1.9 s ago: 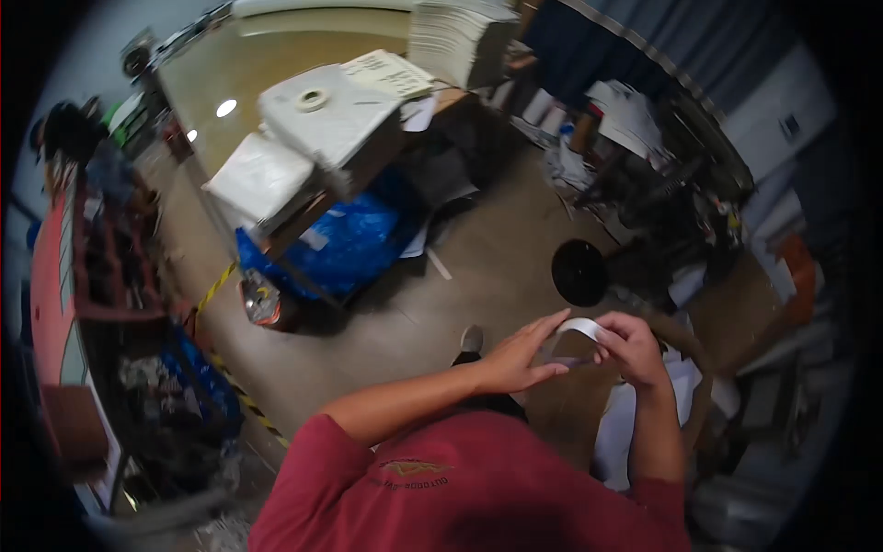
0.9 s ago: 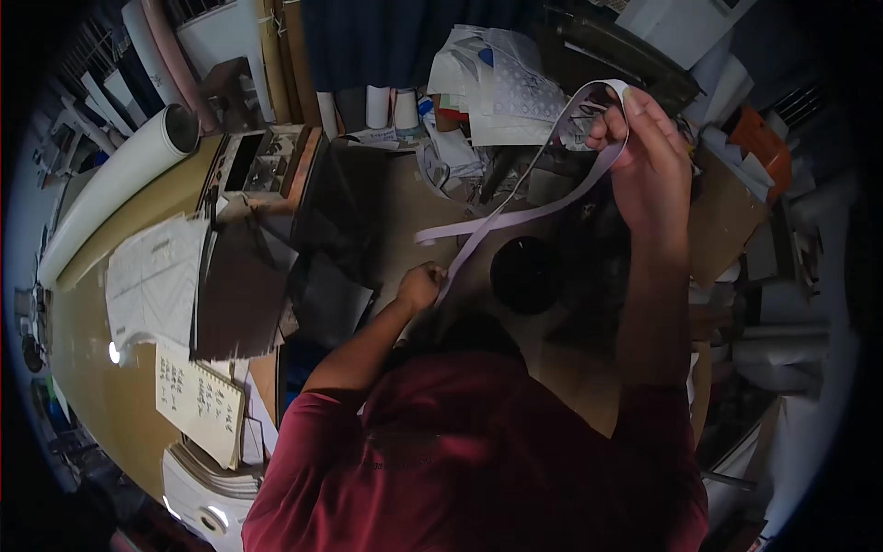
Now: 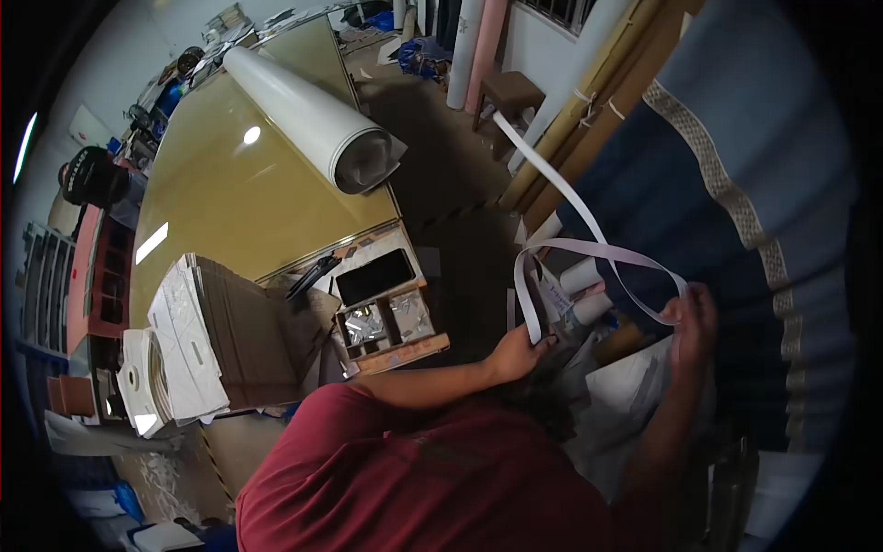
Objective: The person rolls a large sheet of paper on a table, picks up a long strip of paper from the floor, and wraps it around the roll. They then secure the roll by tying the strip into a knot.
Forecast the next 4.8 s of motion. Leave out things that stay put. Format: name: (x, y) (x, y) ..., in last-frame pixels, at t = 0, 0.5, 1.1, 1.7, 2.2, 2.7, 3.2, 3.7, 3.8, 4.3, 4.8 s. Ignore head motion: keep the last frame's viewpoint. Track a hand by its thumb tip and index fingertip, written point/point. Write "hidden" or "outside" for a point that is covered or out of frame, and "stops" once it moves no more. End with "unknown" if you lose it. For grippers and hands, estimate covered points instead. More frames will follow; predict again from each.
long white paper strip: (648, 262) (551, 143) (481, 80) outside outside (336, 3) (311, 25) (319, 18) (330, 11) (347, 28) (428, 83)
left hand: (550, 340)/(548, 333) (477, 177)/(481, 176) (457, 119)/(449, 118) (406, 89)/(408, 91) (375, 34)/(357, 32) (359, 8)/(339, 9) (330, 28)/(315, 32) (318, 17)/(316, 18) (318, 15)/(318, 14) (353, 29)/(356, 30) (419, 111)/(420, 109)
right hand: (686, 292)/(681, 289) (595, 150)/(597, 154) (518, 61)/(520, 63) outside outside outside (317, 18)/(316, 20) (317, 11)/(312, 14) outside/(322, 2) (346, 22)/(349, 24) (385, 71)/(383, 73)

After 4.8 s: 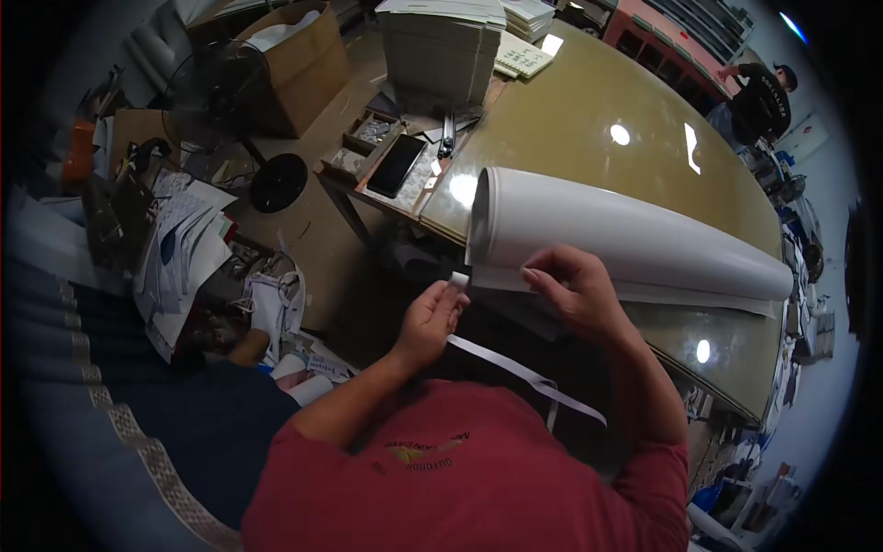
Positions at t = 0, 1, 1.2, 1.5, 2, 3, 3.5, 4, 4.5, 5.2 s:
long white paper strip: (497, 359) (314, 239) (323, 226) (338, 193) (347, 242) (342, 246) (344, 245) (343, 248) (328, 266) (343, 266)
black utility knife: (447, 135) (451, 139) (455, 126) (436, 82) (389, 169) (375, 178) (372, 177) (386, 185) (459, 92) (412, 118)
left hand: (457, 293)/(466, 305) (310, 242)/(321, 249) (319, 229)/(330, 237) (333, 192)/(345, 198) (338, 181)/(349, 185) (333, 186)/(342, 192) (341, 185)/(349, 198) (341, 188)/(346, 201) (316, 211)/(320, 225) (321, 225)/(331, 231)
right hand: (528, 273)/(532, 274) (447, 130)/(455, 138) (455, 120)/(457, 129) (448, 83)/(449, 91) (402, 179)/(400, 178) (399, 195)/(393, 167) (404, 185)/(392, 161) (419, 187)/(415, 174) (465, 104)/(485, 100) (413, 123)/(428, 136)

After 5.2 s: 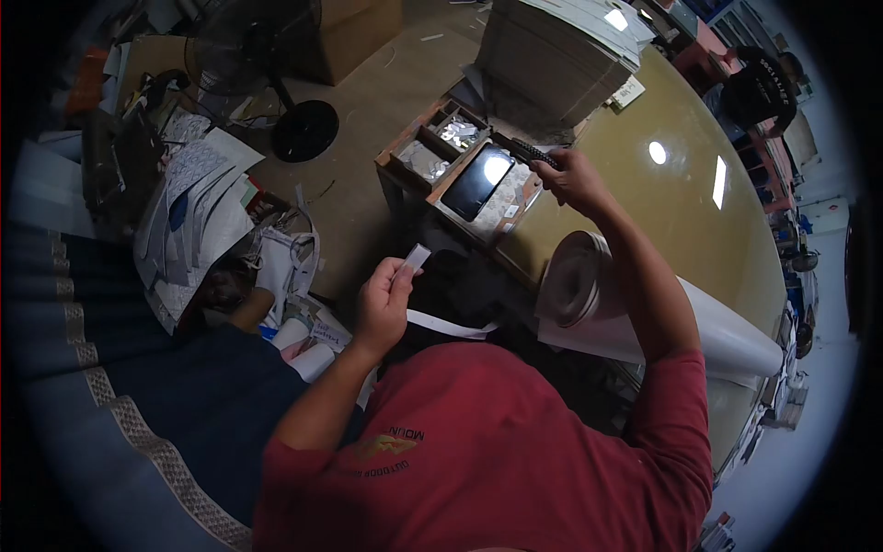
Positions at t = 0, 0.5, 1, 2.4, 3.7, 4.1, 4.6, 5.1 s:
long white paper strip: (430, 323) (452, 329) (417, 318) (197, 233) (153, 216) (187, 235) (288, 227) (506, 145)
black utility knife: (530, 153) (536, 127) (541, 124) (180, 140) hidden hidden hidden hidden
left hand: (408, 269)/(417, 274) (405, 273)/(417, 280) (385, 276)/(398, 281) (163, 266)/(168, 270) (154, 215)/(156, 218) (170, 213)/(173, 212) (243, 164)/(245, 172) (286, 27)/(303, 36)
right hand: (532, 161)/(541, 178) (534, 127)/(538, 138) (534, 114)/(542, 126) (183, 139)/(188, 142) (177, 157)/(177, 151) (205, 262)/(210, 250) (310, 267)/(316, 267) (558, 145)/(541, 148)

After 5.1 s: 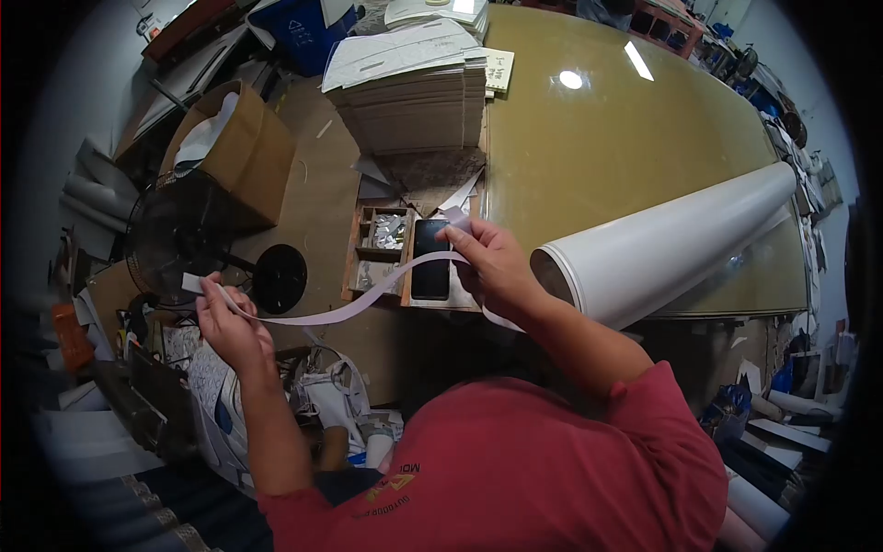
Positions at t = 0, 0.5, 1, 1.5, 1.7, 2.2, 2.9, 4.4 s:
long white paper strip: (414, 262) (501, 250) (533, 290) (698, 397) (715, 426) (728, 435) (787, 341) (761, 229)
cut white paper strip: (297, 320) (391, 155) (483, 158) (507, 144) stops
left hand: (196, 284)/(213, 280) (293, 135)/(301, 138) (359, 175)/(356, 168) (514, 239)/(521, 210) (632, 351)/(657, 331) (742, 372)/(764, 350) (770, 236)/(777, 230) (772, 201)/(770, 163)
right hand: (454, 227)/(443, 239) (483, 185)/(483, 189) (566, 242)/(549, 242) (693, 415)/(684, 417) (706, 439)/(700, 434) (727, 442)/(726, 432) (787, 346)/(784, 341) (760, 206)/(756, 203)

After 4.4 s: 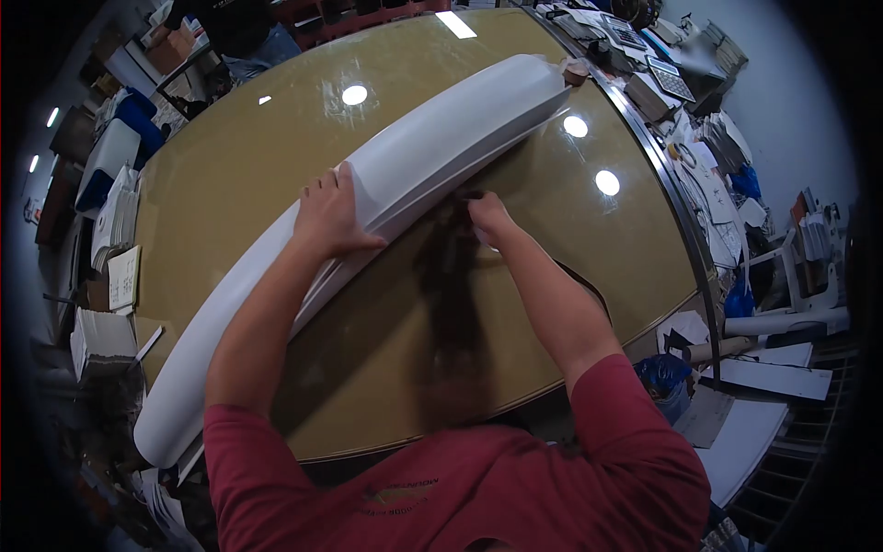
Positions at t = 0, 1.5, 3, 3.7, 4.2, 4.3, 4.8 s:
long white paper strip: (486, 241) (572, 285) (567, 315) (553, 283) (575, 310) (576, 313) (560, 291)
large white paper roll: (352, 207) (413, 193) (454, 348) stops
left hand: (379, 243)/(344, 166) (428, 165)/(430, 166) (477, 156)/(487, 171) (542, 212)/(547, 222) (589, 291)/(586, 273) (590, 291)/(585, 281) (565, 247)/(565, 264)
right hand: (465, 202)/(460, 200) (493, 183)/(479, 197) (576, 322)/(587, 321) (549, 247)/(554, 241) (581, 264)/(581, 254) (581, 265)/(579, 254) (579, 254)/(582, 247)

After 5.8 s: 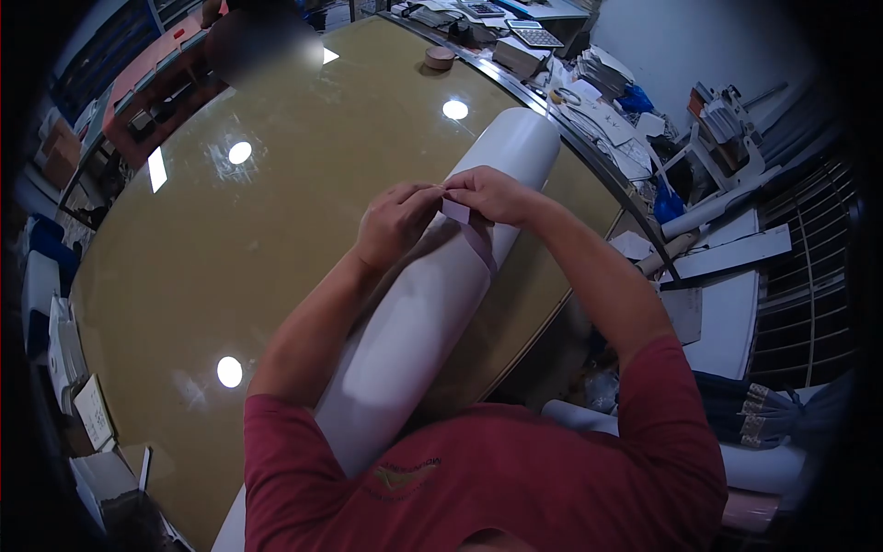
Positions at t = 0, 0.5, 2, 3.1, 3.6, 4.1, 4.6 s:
long white paper strip: (472, 232) (464, 226) (445, 212) (464, 232) (459, 230) stops
left hand: (433, 206)/(443, 192) (412, 198)/(411, 205) (441, 206)/(454, 203) (434, 211)/(430, 202) (422, 214)/(423, 204) (394, 232)/(386, 225) (442, 483)/(433, 455)
right hand: (445, 197)/(437, 200) (488, 223)/(502, 225) (448, 224)/(453, 225) (458, 202)/(448, 193) (459, 200)/(453, 195) (473, 198)/(464, 184) (490, 333)/(482, 327)

